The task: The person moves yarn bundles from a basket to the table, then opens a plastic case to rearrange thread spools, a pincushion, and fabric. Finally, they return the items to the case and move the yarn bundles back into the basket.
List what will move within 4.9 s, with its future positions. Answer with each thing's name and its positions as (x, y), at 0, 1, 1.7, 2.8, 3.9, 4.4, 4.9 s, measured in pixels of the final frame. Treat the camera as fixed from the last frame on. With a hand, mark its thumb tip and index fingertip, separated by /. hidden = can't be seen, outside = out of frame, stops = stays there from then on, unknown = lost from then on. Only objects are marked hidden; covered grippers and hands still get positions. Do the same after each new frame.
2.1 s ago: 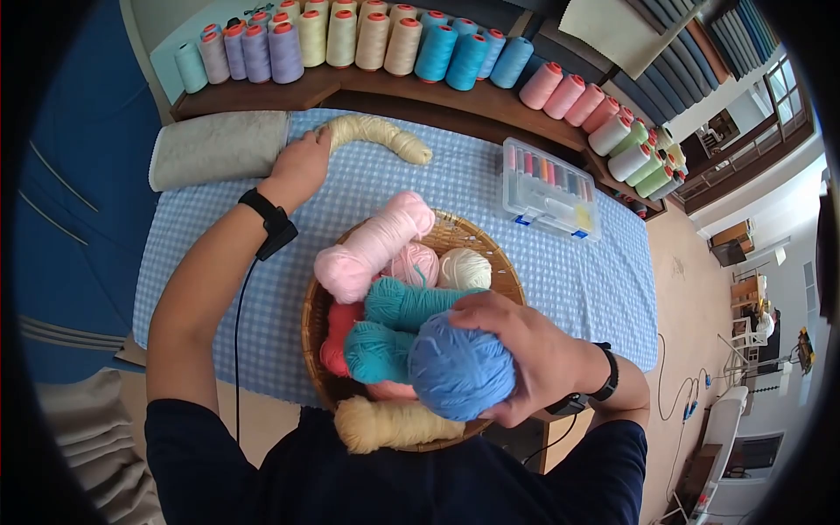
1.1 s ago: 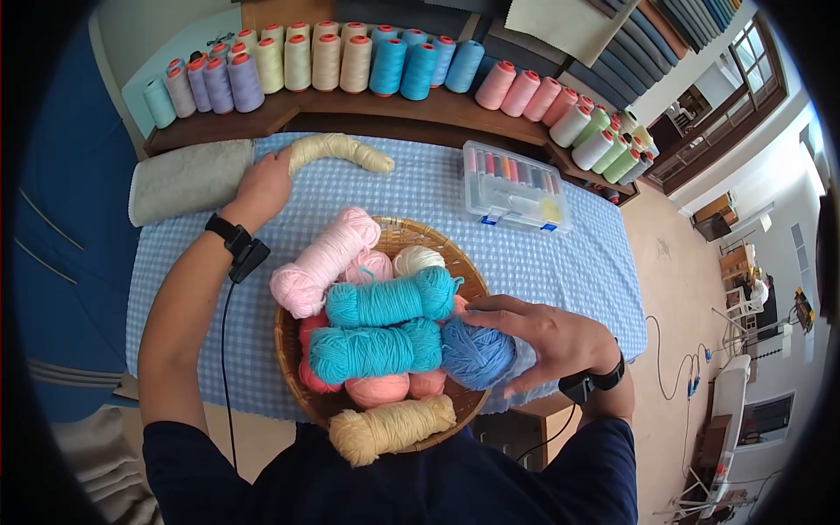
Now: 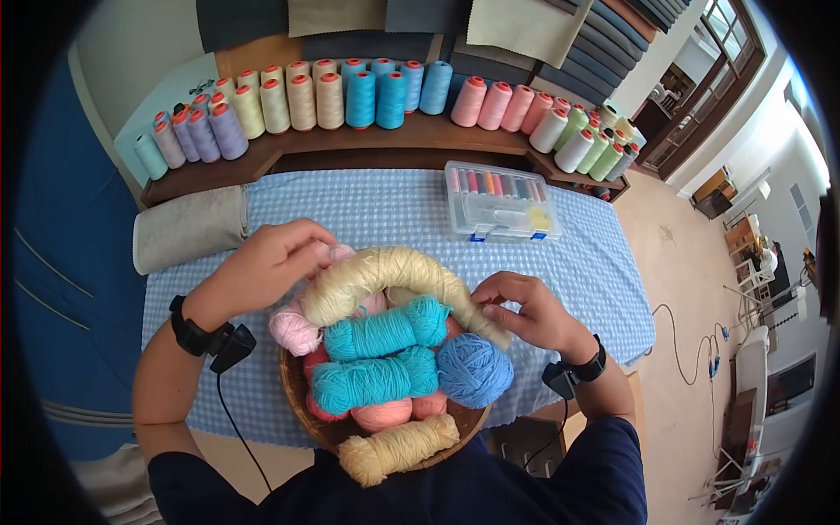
round woven basket: (387, 374) (357, 278) (360, 231) (356, 231) (355, 243) (376, 380) (373, 364)
blue yarn ball: (474, 370) (418, 220) (402, 168) (395, 169) (399, 181) (466, 360) (457, 366)
long cream yarn skein: (400, 266) (314, 183) (320, 154) (305, 159) (306, 163) (375, 260) (381, 246)
light pink yarn skein: (307, 312) (275, 278) (283, 241) (280, 243) (276, 249) (281, 331) (302, 301)
teal yarn skein: (386, 329) (329, 240) (329, 198) (327, 198) (324, 205) (366, 329) (364, 333)
teal yarn skein: (375, 378) (353, 280) (355, 225) (353, 227) (346, 237) (361, 384) (358, 384)
light pink yarn ball: (371, 304) (299, 241) hidden hidden hidden (343, 305) (345, 309)
white yarn ball: (404, 297) hidden hidden hidden hidden (384, 292) (384, 293)
peach yarn skein: (433, 394) (404, 268) (399, 213) (395, 215) (395, 226) (428, 391) (418, 394)
coral red yarn skein: (315, 381) (328, 338) (334, 281) (336, 282) (325, 294) (313, 417) (293, 382)
peach yarn ball: (381, 412) (376, 305) (380, 250) (380, 250) (374, 263) (377, 419) (372, 418)
yellow yarn skein: (398, 449) (409, 318) (412, 248) (414, 250) (406, 266) (399, 453) (393, 451)
left hand: (324, 259)/(325, 249) (266, 282)/(272, 266) (266, 257)/(283, 252) (251, 345)/(237, 368) (290, 290)/(303, 266) (294, 365)/(313, 326) (287, 337)/(297, 258)
right hand: (486, 315)/(476, 298) (545, 213)/(558, 206) (535, 210)/(542, 199) (532, 303)/(552, 325) (522, 297)/(516, 302) (485, 397)/(487, 320) (458, 305)/(455, 270)

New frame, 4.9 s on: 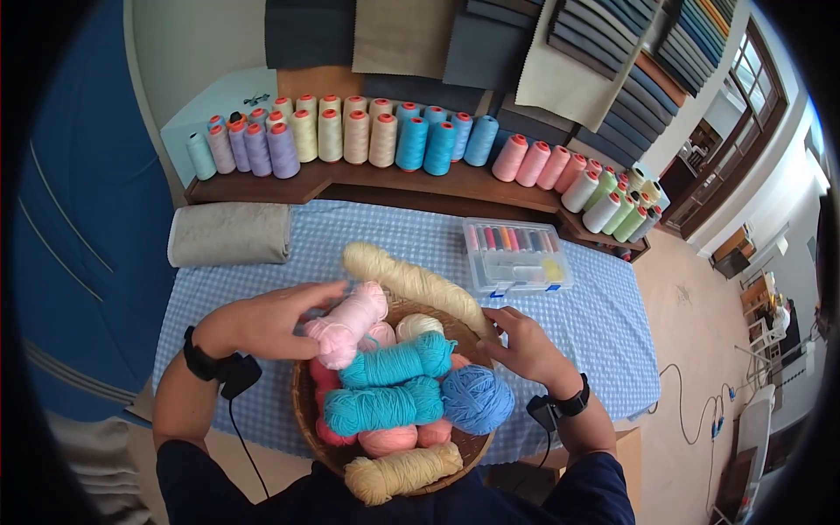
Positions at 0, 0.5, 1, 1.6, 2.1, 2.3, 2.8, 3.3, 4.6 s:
blue yarn ball: (476, 399) (476, 399) (476, 399) (476, 399) (476, 399) (476, 399) (476, 399) (474, 402) (382, 219)
long cream yarn skein: (420, 285) (424, 283) (448, 247) (433, 266) (434, 254) (449, 250) (451, 257) stops
light pink yarn skein: (348, 324) (352, 328) (352, 326) (349, 327) (347, 327) (334, 305) (334, 205) (332, 221) (332, 221)
teal yarn skein: (396, 361) (396, 361) (396, 361) (396, 361) (396, 361) (396, 361) (396, 361) (399, 361) (384, 267)
left hand: (325, 354)/(342, 284) (349, 353)/(359, 311) (340, 353)/(355, 312) (337, 350)/(352, 311) (334, 352)/(349, 312) (311, 335)/(328, 289) (321, 240)/(341, 217) (372, 353)/(379, 324) (362, 274)/(370, 256)
right hand: (481, 347)/(482, 315) (468, 321)/(466, 312) (466, 252)/(463, 257) (441, 292)/(436, 277) (434, 265)/(435, 260) (446, 270)/(448, 256) (442, 284)/(443, 274) (486, 443)/(451, 372) (428, 250)/(401, 224)

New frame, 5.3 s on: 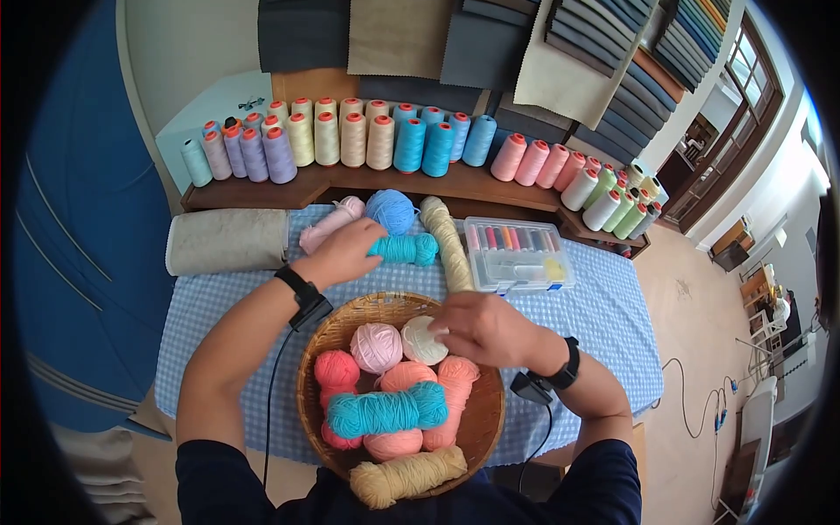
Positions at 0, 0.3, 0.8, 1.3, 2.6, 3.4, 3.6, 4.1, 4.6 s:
teal yarn skein: (402, 249) (395, 283) stops
teal yarn skein: (387, 409) (387, 409) (387, 409) (387, 409) (410, 387) (334, 209) stops
light pink yarn ball: (377, 348) (377, 348) (381, 349) (352, 205) (345, 250) stops
white yarn ball: (424, 340) (424, 340) (423, 341) (429, 209) (421, 245) stops
peach yarn skein: (450, 399) (450, 399) (450, 399) (450, 399) (441, 413) (466, 259) (436, 235) (400, 262) (400, 262)
coral red yarn skein: (337, 390) (337, 390) (337, 390) (337, 390) (337, 390) (337, 390) (337, 390) (337, 390) (351, 410)
left hand: (374, 259)/(380, 237) (369, 334)/(373, 313) (378, 374)/(397, 328) (363, 211)/(341, 186) (395, 419)/(402, 373) (322, 233)/(332, 198) (328, 239)/(338, 208) (346, 391)/(367, 365) (339, 404)/(355, 392)
right hand: (446, 341)/(439, 328) (456, 388)/(444, 368) (432, 367)/(409, 321) (424, 227)/(439, 188) (461, 400)/(438, 379) (487, 286)/(503, 243) (455, 259)/(471, 222) (451, 342)/(423, 305) (426, 397)/(387, 369)

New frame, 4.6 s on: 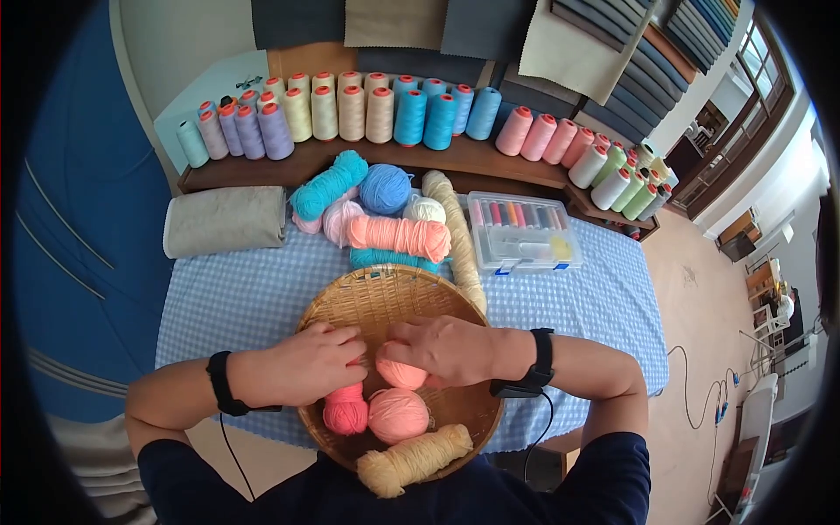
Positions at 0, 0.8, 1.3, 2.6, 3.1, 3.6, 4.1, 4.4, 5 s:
round woven basket: (399, 374) (399, 374) (399, 374) (397, 375) (391, 377) (331, 375) (249, 318) stops
coral red yarn skein: (345, 394) (396, 200) stops
peach yarn ball: (402, 364) (436, 183) stops
peach yarn ball: (398, 415) (398, 415) (396, 400) (407, 157) stops
yellow yarn skein: (415, 458) (415, 458) (403, 449) (461, 234) stops
clear plastic sewing case: (522, 234) (522, 234) (522, 234) (522, 234) (522, 234) (522, 234) (522, 234) (524, 236) (567, 294)
round yellow pin holder: (560, 249) (560, 249) (560, 249) (560, 249) (560, 249) (560, 249) (560, 249) (557, 247) (585, 326)
clear tray of thread spools: (520, 215) (520, 215) (520, 215) (520, 215) (520, 215) (520, 215) (520, 215) (519, 213) (576, 277)
left hand: (334, 386)/(351, 374) (359, 214)/(381, 187) (384, 420)/(421, 400) (387, 467)/(393, 430) (375, 487)/(366, 464) (333, 481)/(333, 461) (267, 424)/(267, 403) (393, 439)/(406, 422) (466, 325)/(467, 315)
right hand: (425, 379)/(384, 350) (460, 210)/(455, 179) (454, 456)/(424, 430) (473, 277)/(480, 253) (480, 368)/(482, 321) (441, 378)/(436, 326) (570, 249)/(588, 248) (567, 233)/(564, 251) (603, 326)/(591, 339)

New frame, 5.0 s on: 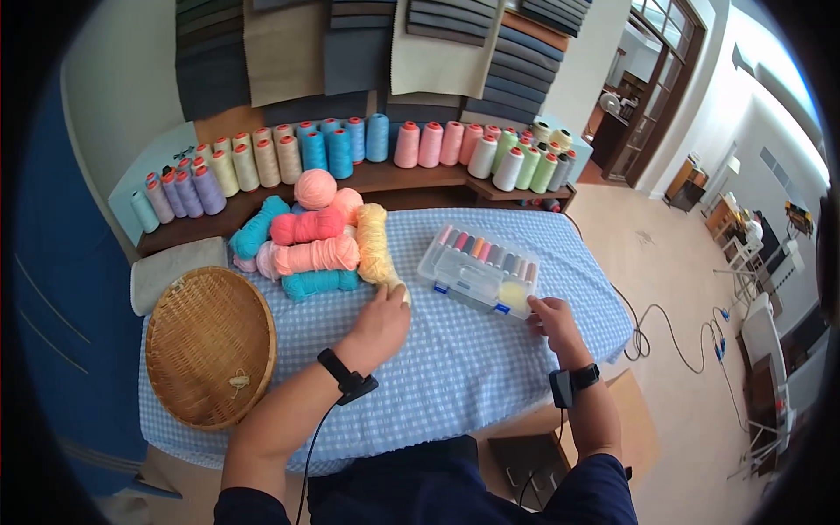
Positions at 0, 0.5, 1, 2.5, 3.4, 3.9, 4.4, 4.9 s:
small clear box with blue latch: hidden hidden hidden (470, 275) (340, 359) (336, 353) (336, 358) (338, 365)
left hand: (397, 322)/(397, 314) (448, 294)/(440, 287) (444, 274)/(428, 261) (464, 250)/(450, 227) (344, 375)/(337, 335) (339, 372)/(335, 327) (336, 370)/(332, 334) (325, 342)/(319, 333)
right hand: (533, 292)/(529, 309) (507, 325)/(509, 309) (507, 319)/(513, 296) (494, 295)/(500, 268) (363, 370)/(351, 346) (357, 362)/(355, 340) (360, 366)/(348, 350) (366, 361)/(342, 351)

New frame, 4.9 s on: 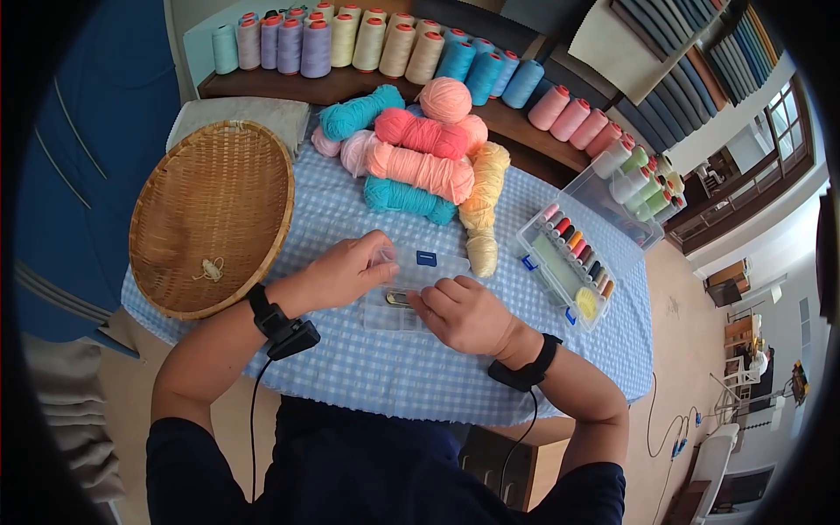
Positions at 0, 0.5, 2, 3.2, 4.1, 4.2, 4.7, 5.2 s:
small clear box with blue latch: (398, 304) (397, 307) (363, 297) (354, 266) (343, 253) stops
round yellow pin holder: (587, 303) (587, 303) (587, 303) hidden (433, 287) (426, 281) stops
left hand: (392, 272)/(388, 258) (386, 274)/(386, 256) (335, 272)/(330, 263) (329, 298)/(304, 295) (378, 343)/(382, 310) (372, 329)/(373, 296) (490, 323)/(485, 312) (520, 289)/(547, 254)
right hand: (433, 314)/(413, 292) (414, 309)/(396, 296) (416, 313)/(411, 307) (583, 291)/(575, 274) (445, 288)/(443, 279) (444, 283)/(442, 273) (594, 288)/(594, 290) (607, 284)/(608, 287)

